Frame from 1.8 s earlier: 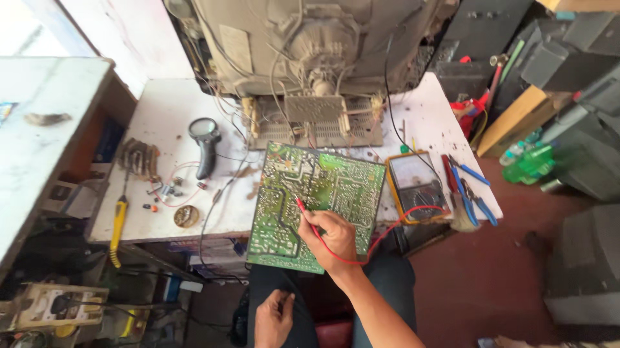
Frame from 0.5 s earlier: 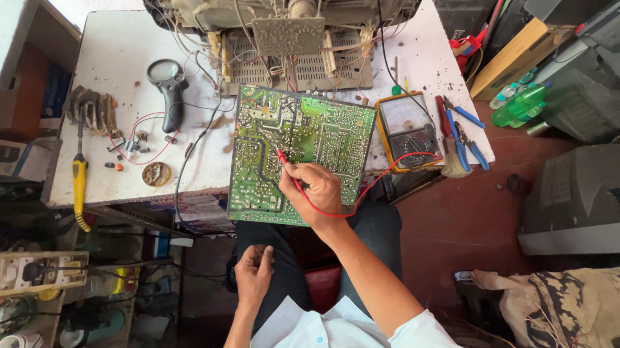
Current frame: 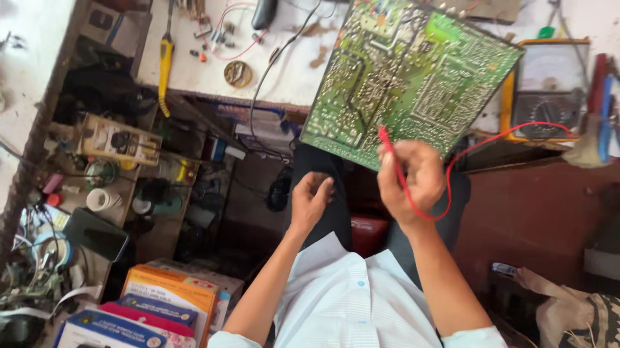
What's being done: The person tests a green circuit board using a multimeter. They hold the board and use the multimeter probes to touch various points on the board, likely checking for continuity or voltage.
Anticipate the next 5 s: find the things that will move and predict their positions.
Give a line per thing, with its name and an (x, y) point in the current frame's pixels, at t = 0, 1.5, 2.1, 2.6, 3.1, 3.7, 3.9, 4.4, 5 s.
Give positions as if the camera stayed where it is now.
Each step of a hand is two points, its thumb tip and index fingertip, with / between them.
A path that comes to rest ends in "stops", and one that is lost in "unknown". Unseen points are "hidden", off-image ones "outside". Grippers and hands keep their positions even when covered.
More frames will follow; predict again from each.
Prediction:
red multimeter probe with lead: (389, 149) (352, 179) (394, 136) (387, 105) (386, 99) (385, 106) (389, 107) (385, 106) (481, 230)
left hand: (331, 180)/(331, 182) (333, 162)/(341, 165) (334, 179)/(336, 185) (332, 191)/(327, 197) (332, 189)/(325, 198) (331, 192)/(326, 200) (332, 191)/(326, 199) (329, 192)/(321, 203) (140, 148)/(142, 149)
right hand: (383, 156)/(394, 149) (350, 186)/(357, 184) (386, 142)/(398, 136) (381, 113)/(390, 111) (379, 112)/(390, 106) (379, 113)/(389, 110) (381, 114)/(392, 112) (378, 116)/(387, 109) (470, 226)/(468, 224)

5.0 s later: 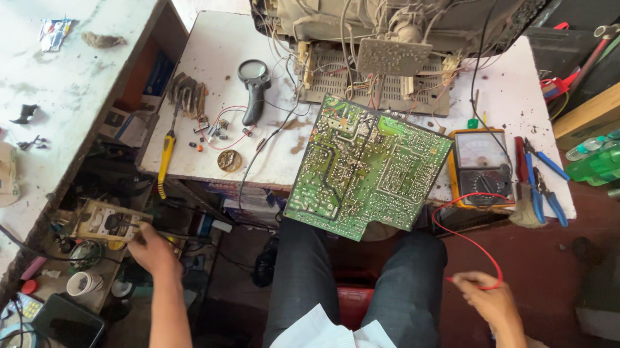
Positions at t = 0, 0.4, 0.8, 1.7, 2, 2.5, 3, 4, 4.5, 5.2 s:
black power plug with cord: (114, 223) (121, 221) (122, 228) (357, 282) (373, 273) hidden hidden hidden hidden hidden
wired test bulb in Crompton cardboard sleeve: (6, 174) (6, 174) (6, 174) (6, 174) (6, 174) hidden hidden (56, 330) (263, 316) (293, 280)
left hand: (145, 225)/(146, 226) (118, 211)/(130, 210) (119, 224)/(126, 217) (356, 291)/(360, 274) (378, 287)/(375, 271) (339, 269)/(335, 264) (58, 187)/(24, 190) (55, 342)/(12, 274) outside/(225, 289) (301, 283)/(302, 247)
right hand: (455, 280)/(453, 278) (473, 287)/(483, 288) (464, 282)/(470, 283) (427, 236)/(428, 242) (424, 245)/(421, 249) (389, 247)/(390, 250) (364, 254)/(372, 260) (301, 249)/(226, 271) (280, 265)/(266, 278) (334, 235)/(327, 230)

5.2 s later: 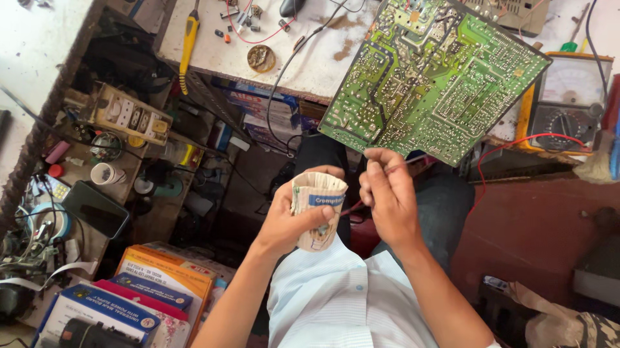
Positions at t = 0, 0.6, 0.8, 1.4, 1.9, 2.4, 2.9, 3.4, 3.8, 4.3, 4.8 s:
wired test bulb in Crompton cardboard sleeve: (318, 209) (330, 201) (340, 201) (323, 183) (302, 161) (290, 170) (299, 157) stops
left hand: (330, 214)/(335, 175) (346, 202)/(353, 180) (357, 204)/(362, 177) (336, 183)/(342, 145) (294, 152)/(341, 126) (282, 161)/(333, 135) (301, 151)/(331, 120) (297, 145)/(330, 117) stops
right hand: (373, 168)/(364, 162) (357, 202)/(348, 185) (387, 179)/(375, 168) (401, 153)/(402, 139) (391, 134)/(392, 127) (355, 131)/(357, 125) (381, 118)/(384, 102) (377, 118)/(379, 114) (371, 115)/(375, 110) stops

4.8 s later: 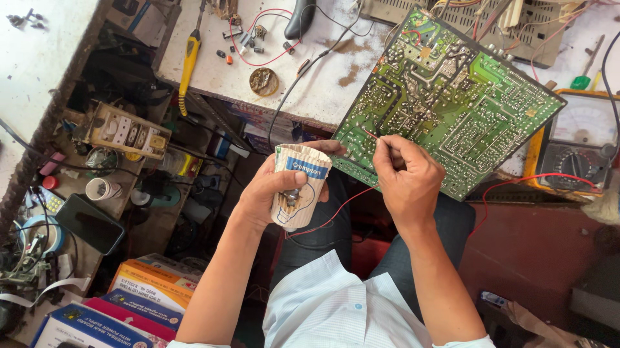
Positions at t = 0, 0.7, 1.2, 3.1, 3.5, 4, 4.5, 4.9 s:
black power plug with cord: hidden hidden hidden hidden (336, 205) (122, 138) (116, 123) (117, 130)
wired test bulb in Crompton cardboard sleeve: (299, 187) (303, 186) (307, 186) hidden hidden hidden hidden outside
left hand: (300, 181)/(333, 147) (302, 181)/(335, 146) (309, 182)/(342, 151) (134, 118)/(127, 116) (319, 219)/(324, 200) (155, 126)/(158, 122) (147, 115)/(152, 111) (138, 117)/(145, 115)
right hand: (379, 142)/(383, 137) (379, 141)/(383, 136) (380, 136)/(382, 129) (367, 237)/(364, 234) (323, 235)/(318, 222) (343, 214)/(339, 208) (343, 225)/(338, 218) (348, 229)/(344, 223)

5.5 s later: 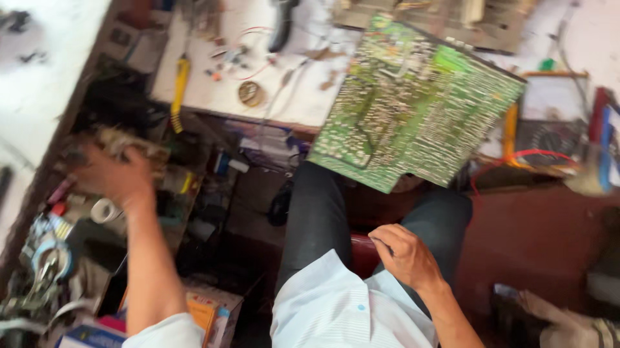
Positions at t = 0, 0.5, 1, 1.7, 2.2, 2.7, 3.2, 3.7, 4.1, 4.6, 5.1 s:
red multimeter probe with lead: hidden hidden hidden hidden hidden (582, 231) (412, 138) (411, 131) stops
left hand: (128, 148)/(79, 139) (125, 161)/(99, 136) unknown
right hand: (377, 241)/(375, 235) (477, 226)/(484, 224) (488, 214)/(497, 214) (478, 261)/(478, 252) (500, 274)/(510, 268) (576, 243)/(585, 230) (407, 138)/(419, 141) (405, 132)/(416, 133) stops

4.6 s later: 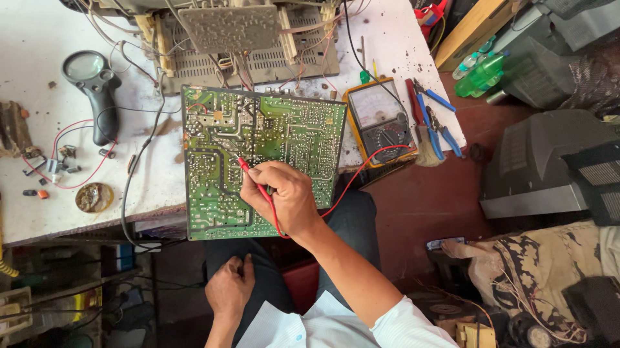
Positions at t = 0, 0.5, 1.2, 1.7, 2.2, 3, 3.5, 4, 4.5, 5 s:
red multimeter probe with lead: (250, 173) (250, 173) (281, 199) (274, 222) (262, 245) (252, 242) (252, 240) (250, 240) (258, 243) (280, 237)
left hand: (248, 255)/(240, 274) (247, 256)/(240, 274) (247, 252)/(242, 267) (254, 254)/(250, 257) (239, 238)/(245, 232) (239, 234)/(243, 232) (238, 234)/(243, 232) (238, 233)/(244, 233) (236, 233)/(241, 232) (247, 245)/(250, 245)
right hand: (244, 180)/(254, 177) (243, 179)/(253, 176) (271, 206)/(276, 200) (294, 234)/(264, 224) (261, 249)/(261, 234) (253, 247)/(253, 238) (253, 246)/(254, 238) (251, 245)/(252, 239) (256, 246)/(259, 240) (289, 247)/(281, 244)

